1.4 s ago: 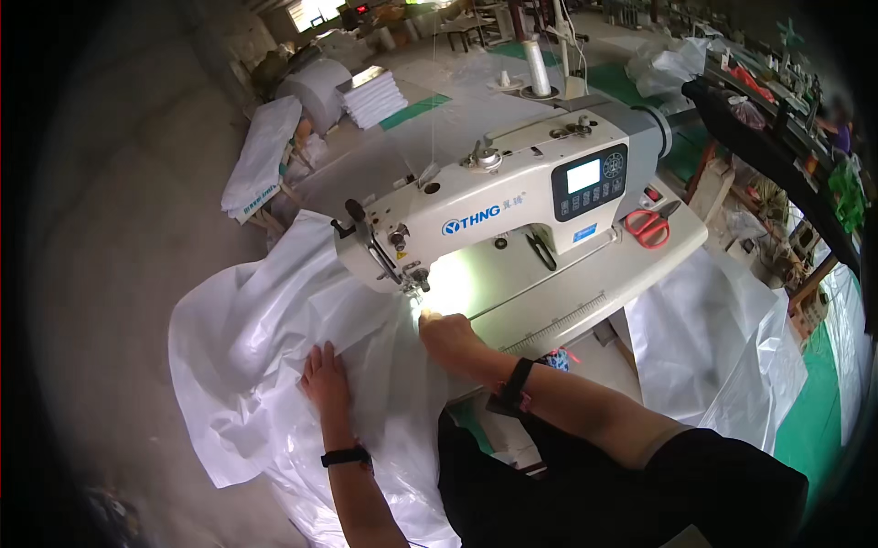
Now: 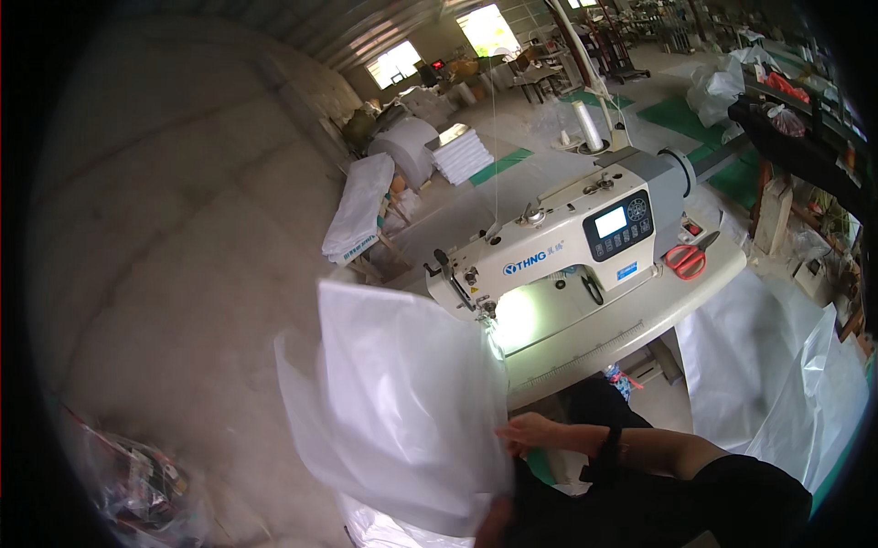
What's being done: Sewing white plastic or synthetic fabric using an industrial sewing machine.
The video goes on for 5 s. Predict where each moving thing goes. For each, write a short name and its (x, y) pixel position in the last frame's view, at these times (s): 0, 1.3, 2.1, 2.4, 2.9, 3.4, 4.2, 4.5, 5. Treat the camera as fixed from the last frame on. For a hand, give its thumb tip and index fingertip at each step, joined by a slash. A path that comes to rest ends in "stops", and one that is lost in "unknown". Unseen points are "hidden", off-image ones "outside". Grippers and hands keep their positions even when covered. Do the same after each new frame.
white woven plastic bag with clear liner: (398, 404) (415, 363) (421, 389) (425, 381) (429, 414) (443, 408) (433, 415) (441, 417) (441, 414)
left hand: (490, 498)/(485, 495) (392, 387)/(388, 376) (383, 395)/(377, 386) (448, 410)/(434, 396) (444, 404)/(424, 382) (390, 408)/(393, 399) (527, 454)/(523, 460) (491, 442)/(489, 445) (496, 455)/(495, 458)
right hand: (498, 427)/(505, 443) (471, 454)/(468, 450) (518, 478)/(500, 463) (481, 450)/(471, 427) (514, 497)/(501, 492) (520, 402)/(530, 396) (510, 333)/(519, 331) (530, 422)/(539, 431) (518, 435)/(520, 448)

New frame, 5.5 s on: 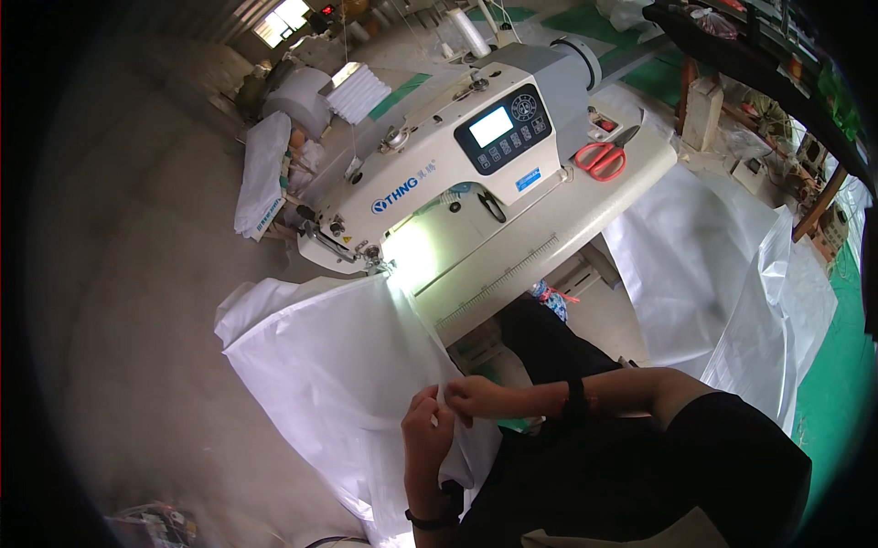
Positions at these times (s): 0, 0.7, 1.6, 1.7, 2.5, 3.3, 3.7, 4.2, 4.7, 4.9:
white woven plastic bag with clear liner: (354, 384) (350, 389) (344, 383) (345, 382) (339, 383) (348, 391) (344, 381) (331, 363) (319, 361) (321, 347)
left hand: (444, 406)/(441, 409) (458, 377)/(449, 381) (470, 387)/(463, 388) (469, 388)/(463, 389) (443, 381)/(441, 388) (463, 378)/(460, 381) (391, 398)/(382, 393) (351, 372)/(332, 363) (348, 377)/(334, 366) (403, 428)/(400, 424)
right hand: (444, 401)/(451, 408) (461, 408)/(462, 398) (412, 292)/(411, 286) (413, 296)/(412, 290) (446, 410)/(443, 406) (441, 336)/(441, 317) (429, 318)/(428, 302) (409, 286)/(408, 280) (442, 378)/(445, 381) (382, 371)/(381, 368)

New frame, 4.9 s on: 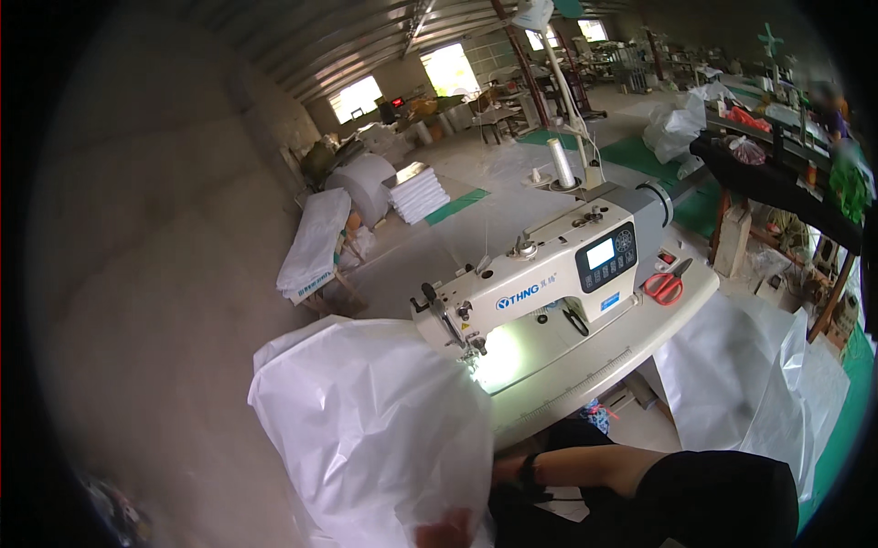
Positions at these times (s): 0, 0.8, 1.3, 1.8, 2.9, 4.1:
white woven plastic bag with clear liner: (377, 425) (367, 417) (374, 459) (383, 464) (391, 482) (396, 457)
left hand: (457, 513)/(449, 510) (344, 427)/(338, 407) (331, 481)/(317, 466) (357, 467)/(340, 455) outside outside
right hand: (434, 460)/(429, 458) (393, 489)/(390, 474) outside (448, 538)/(440, 541) (454, 528)/(460, 537) (527, 520)/(552, 515)

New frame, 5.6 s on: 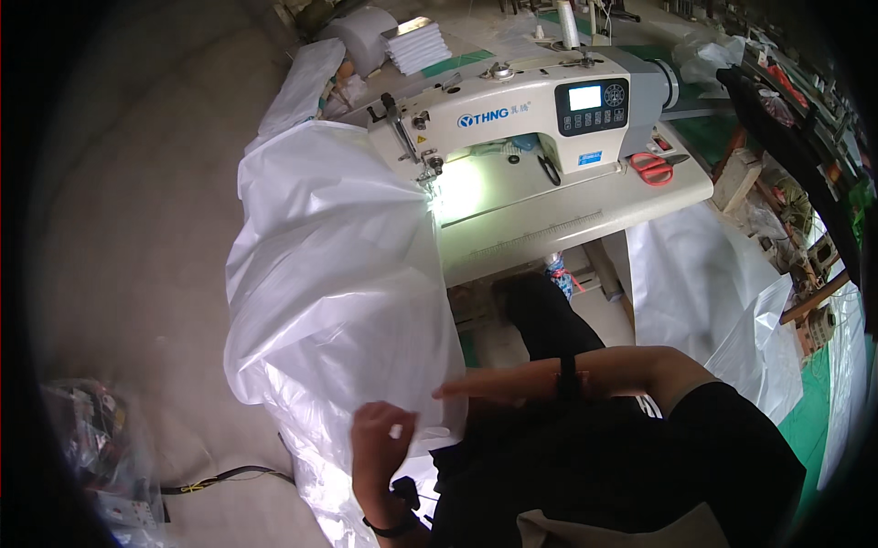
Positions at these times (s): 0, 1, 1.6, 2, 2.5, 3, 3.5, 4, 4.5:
left hand: (412, 418)/(405, 417) (438, 381)/(416, 366) (419, 389)/(414, 373) (419, 389)/(414, 395) (429, 389)/(421, 393) (413, 387)/(409, 385) (381, 381)/(375, 375) (395, 383)/(400, 387) (423, 390)/(419, 386)
right hand: (446, 398)/(440, 399) (440, 390)/(444, 395) (469, 381)/(476, 385) (437, 386)/(444, 395) (420, 456)/(432, 461) (433, 352)/(438, 356) (435, 351)/(436, 353) (392, 416)/(395, 413) (423, 443)/(410, 430)

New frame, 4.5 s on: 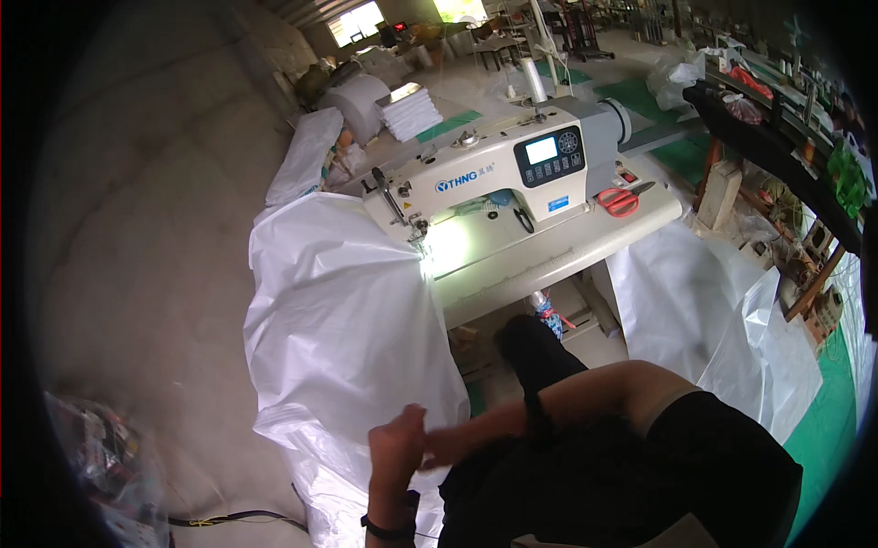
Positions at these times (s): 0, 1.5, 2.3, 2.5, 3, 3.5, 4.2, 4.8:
white woven plastic bag with clear liner: (351, 353) (344, 352) (347, 333) (350, 329) (351, 323) (343, 320) (338, 311) (340, 308)
left hand: (418, 418)/(415, 415) (438, 439)/(434, 439) (461, 444)/(455, 447) (448, 432)/(449, 438) (464, 397)/(457, 410) (459, 363)/(458, 368) (363, 326)/(349, 302) (359, 322)/(353, 300)
right hand: (424, 470)/(412, 461) (464, 496)/(453, 501) (438, 315)/(435, 289) (442, 324)/(442, 291) (449, 326)/(450, 297) (449, 331)/(448, 300) (439, 312)/(439, 282) (435, 293)/(435, 287)

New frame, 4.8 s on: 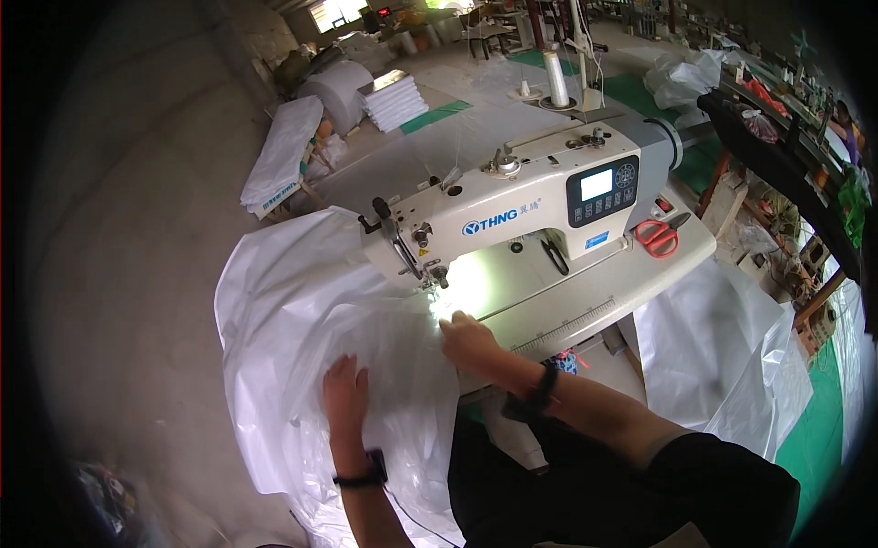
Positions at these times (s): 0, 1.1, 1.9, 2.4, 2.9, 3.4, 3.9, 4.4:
white woven plastic bag with clear liner: (336, 363) (342, 357) (354, 397) (345, 399) (353, 394) (344, 391) (351, 383) (350, 379)
left hand: (360, 376)/(349, 351) (313, 360)/(308, 343) (344, 414)/(327, 398) (360, 391)/(340, 376) (413, 379)/(401, 376) (465, 387)/(454, 391) (411, 317)/(415, 312) (424, 327)/(434, 313)
right hand: (449, 341)/(448, 332) (450, 494)/(438, 491) (476, 455)/(489, 454) (477, 468)/(462, 470) (443, 339)/(457, 332) (442, 329)/(447, 318) (447, 329)/(451, 323) (452, 344)/(451, 335)

